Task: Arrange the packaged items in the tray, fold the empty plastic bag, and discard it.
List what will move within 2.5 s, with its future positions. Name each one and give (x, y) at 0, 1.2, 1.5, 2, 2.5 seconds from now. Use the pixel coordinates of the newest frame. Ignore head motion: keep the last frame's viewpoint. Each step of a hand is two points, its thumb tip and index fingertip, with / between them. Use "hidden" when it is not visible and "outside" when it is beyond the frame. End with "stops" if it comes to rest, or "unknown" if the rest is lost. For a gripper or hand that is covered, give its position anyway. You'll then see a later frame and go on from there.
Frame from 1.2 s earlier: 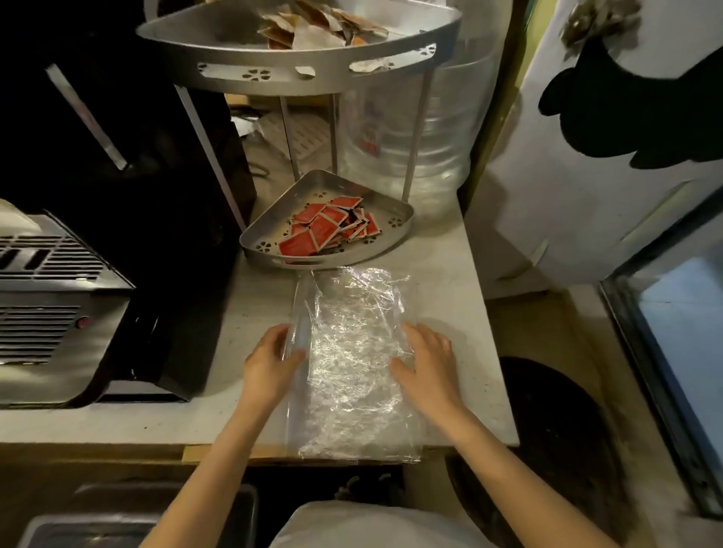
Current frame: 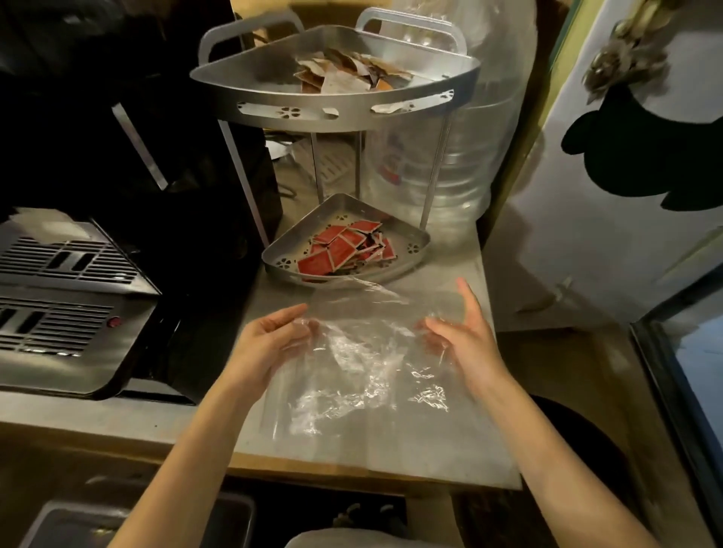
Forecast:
clear plastic bag: (364, 367) (338, 363) (284, 390) outside outside
left hand: (311, 331)/(310, 307) (302, 322)/(301, 316) (282, 391)/(257, 354) outside outside
right hand: (426, 322)/(445, 277) (353, 327)/(379, 341) (304, 349)/(289, 345) (103, 530)/(95, 540) outside

